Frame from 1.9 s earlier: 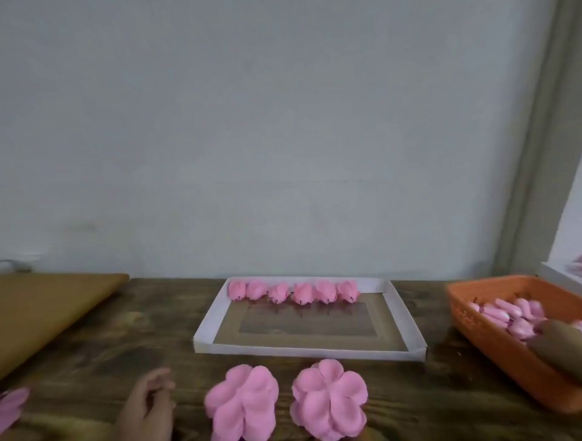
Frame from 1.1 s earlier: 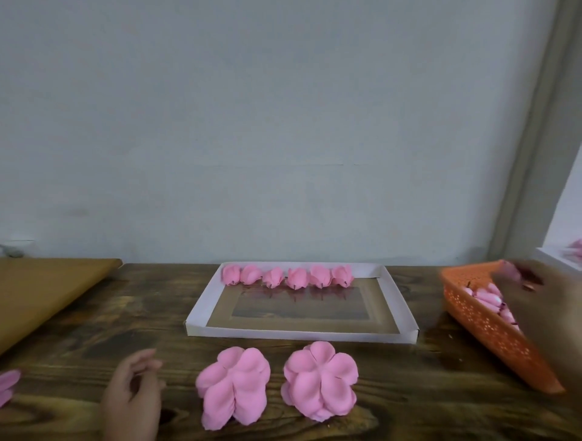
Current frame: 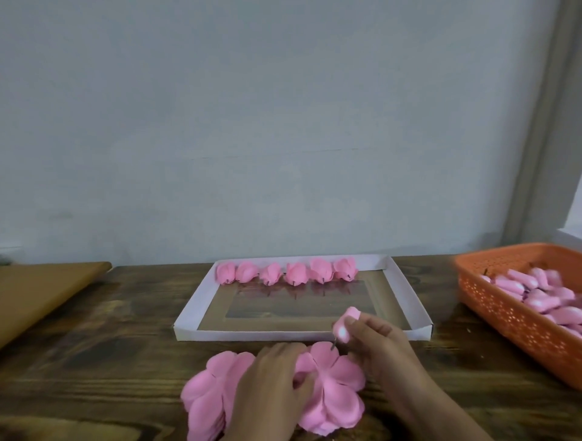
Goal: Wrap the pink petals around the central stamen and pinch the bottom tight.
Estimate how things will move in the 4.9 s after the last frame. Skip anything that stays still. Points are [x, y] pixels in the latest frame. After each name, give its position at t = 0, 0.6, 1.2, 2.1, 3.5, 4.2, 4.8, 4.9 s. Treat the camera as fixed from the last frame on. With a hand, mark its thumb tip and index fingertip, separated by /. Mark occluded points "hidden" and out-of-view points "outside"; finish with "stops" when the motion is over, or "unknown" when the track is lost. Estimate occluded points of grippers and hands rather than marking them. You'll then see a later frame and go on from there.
pink flower bud stamen on a short stem: [346, 325] [346, 323] [349, 320] [343, 327] [328, 341] [324, 337] [322, 340] [321, 341]
pink five-petal sheet: [326, 379] [326, 379] [324, 377] [318, 373] [316, 363] stops
left hand: [311, 360]/[311, 342] [301, 366]/[313, 352] [299, 365]/[309, 351] [296, 348]/[296, 344] [299, 352]/[307, 350] [317, 348]/[324, 355] [299, 342]/[311, 351] [296, 340]/[310, 353]
right hand: [341, 322]/[336, 336] [348, 321]/[335, 329] [347, 316]/[341, 328] [339, 324]/[333, 336] [324, 345]/[317, 344] [316, 345]/[313, 324] [318, 351]/[316, 340] [317, 353]/[317, 341]

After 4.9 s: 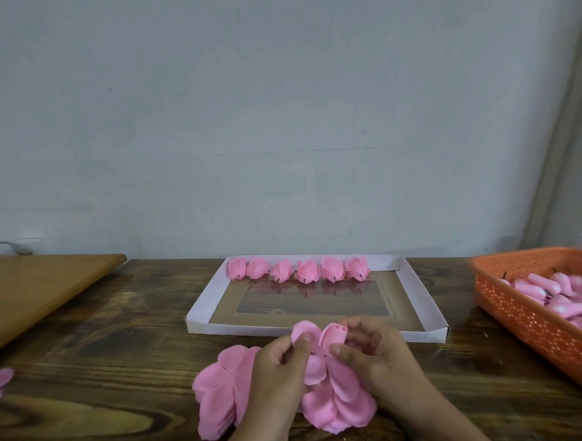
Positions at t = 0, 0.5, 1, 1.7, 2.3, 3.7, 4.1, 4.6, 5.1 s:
pink flower bud stamen on a short stem: [334, 337] [334, 334] [328, 348] [330, 345] [333, 336] [332, 336] [333, 334] [327, 336] [333, 337]
left hand: [308, 336]/[322, 349] [323, 335]/[338, 335] [310, 336]/[318, 341] [309, 344]/[313, 348] [322, 334]/[331, 344] [324, 342]/[333, 329] [328, 341]/[337, 329] [324, 338]/[335, 332] [323, 340]/[324, 327]
right hand: [330, 350]/[329, 337] [327, 344]/[324, 331] [324, 357]/[321, 342] [327, 352]/[324, 341] [326, 346]/[322, 332] [328, 347]/[325, 325] [328, 348]/[322, 325] [329, 345]/[314, 331] [328, 349]/[319, 329]

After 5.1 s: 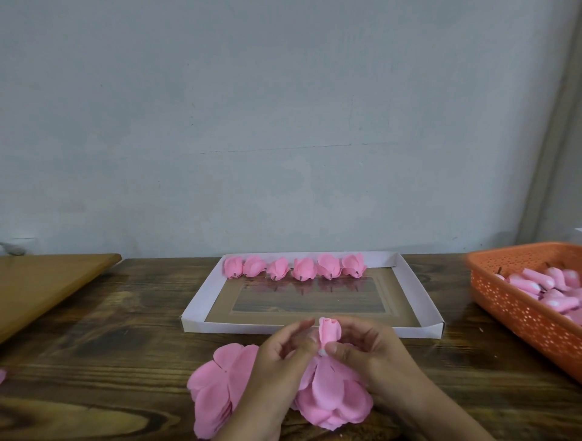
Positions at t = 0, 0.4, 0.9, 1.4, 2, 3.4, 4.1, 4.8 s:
pink flower bud stamen on a short stem: [329, 334] [337, 326] [324, 338] [332, 332] [331, 335] [324, 349] [319, 349] [318, 331]
pink five-petal sheet: [325, 363] [328, 353] [318, 359] [327, 360] [326, 363] [318, 371] [315, 372] [326, 354]
left hand: [319, 337]/[320, 324] [311, 349]/[310, 331] [307, 339]/[300, 331] [312, 351]/[310, 330] [326, 344]/[321, 325] [316, 332]/[322, 341] [320, 332]/[320, 343] [326, 341]/[327, 331]
right hand: [324, 345]/[315, 326] [332, 337]/[330, 324] [322, 354]/[322, 337] [323, 346]/[324, 326] [319, 356]/[319, 332] [309, 363]/[309, 343] [316, 345]/[307, 339] [329, 337]/[329, 311]

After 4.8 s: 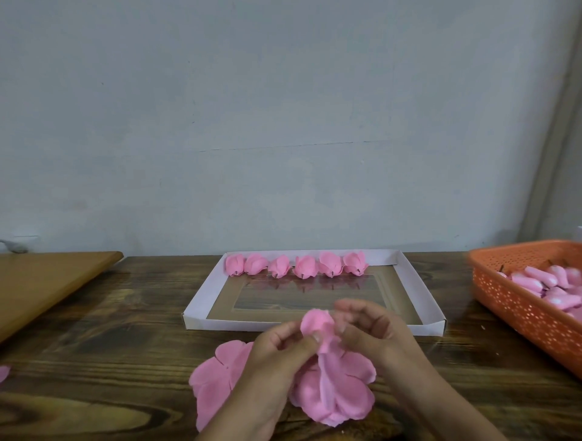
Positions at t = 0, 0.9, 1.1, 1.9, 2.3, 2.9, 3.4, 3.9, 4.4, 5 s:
pink flower bud stamen on a short stem: [320, 328] [300, 311] [307, 315] [313, 316] [318, 321] [328, 327] [331, 329] [309, 318] [309, 318] [319, 325]
pink five-petal sheet: [327, 351] [310, 322] [318, 321] [316, 324] [318, 328] [328, 335] [330, 334] [314, 320] [324, 321] [322, 327]
left hand: [328, 338]/[329, 328] [308, 325]/[320, 329] [315, 331]/[325, 320] [330, 329]/[319, 308] [330, 335]/[329, 310] [339, 347]/[334, 316] [350, 352]/[342, 317] [327, 338]/[322, 309] [328, 338]/[318, 307] [333, 339]/[322, 313]
right hand: [331, 334]/[331, 308] [315, 337]/[314, 329] [320, 327]/[327, 325] [325, 334]/[324, 322] [326, 328]/[329, 316] [343, 321]/[339, 328] [338, 316]/[339, 321] [336, 313]/[334, 308] [336, 326]/[337, 317] [332, 332]/[329, 318]

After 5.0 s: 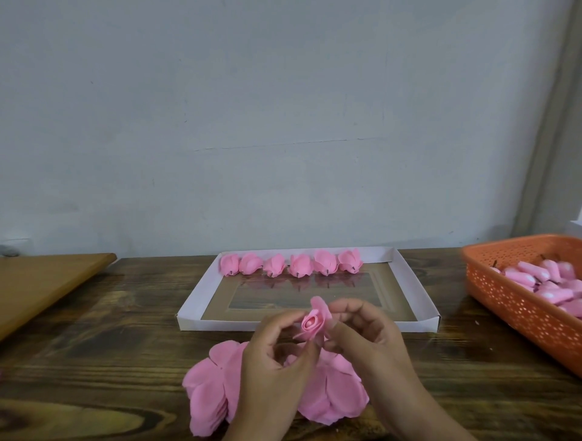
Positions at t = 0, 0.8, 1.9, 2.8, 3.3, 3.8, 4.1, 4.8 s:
pink flower bud stamen on a short stem: [312, 324] [312, 323] [308, 318] [323, 335] [326, 338] [337, 338] [335, 333] [333, 333]
pink five-petal sheet: [315, 326] [311, 327] [313, 322] [328, 342] [328, 347] [334, 346] [333, 340] [332, 339]
left hand: [325, 337]/[314, 312] [334, 345]/[309, 319] [319, 338]/[313, 315] [344, 358]/[330, 324] [346, 365]/[325, 338] [337, 349]/[324, 337] [339, 352]/[327, 339] [330, 351]/[321, 343]
right hand: [325, 330]/[321, 317] [307, 347]/[310, 320] [318, 328]/[312, 306] [333, 349]/[314, 333] [333, 359]/[311, 338] [335, 355]/[312, 334] [332, 343]/[308, 324] [334, 344]/[309, 324]

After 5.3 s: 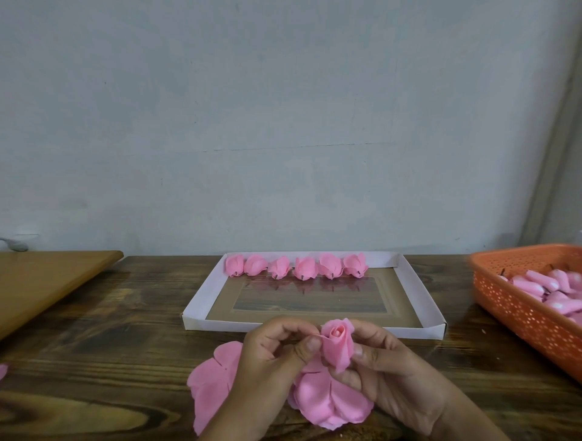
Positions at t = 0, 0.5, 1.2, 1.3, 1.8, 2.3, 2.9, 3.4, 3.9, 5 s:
pink flower bud stamen on a short stem: [338, 338] [337, 340] [332, 346] [333, 345] [334, 333] [327, 335] [296, 346] [288, 345] [290, 359] [285, 365]
pink five-petal sheet: [337, 346] [335, 347] [332, 353] [333, 353] [336, 340] [331, 341] [297, 348] [290, 347] [291, 362] [286, 367]
left hand: [321, 346]/[322, 338] [319, 341]/[319, 331] [323, 340]/[323, 324] [322, 342]/[324, 321] [334, 340]/[334, 318] [348, 355]/[340, 323] [324, 320]/[336, 328] [301, 315]/[326, 335] [292, 301]/[286, 349] [290, 311]/[283, 354]
right hand: [338, 347]/[317, 326] [340, 351]/[316, 331] [339, 358]/[326, 341] [340, 361]/[324, 342] [336, 336]/[321, 319] [333, 345]/[314, 325] [314, 360]/[292, 345] [308, 371]/[308, 397] [293, 387]/[292, 380] [299, 356]/[295, 383]

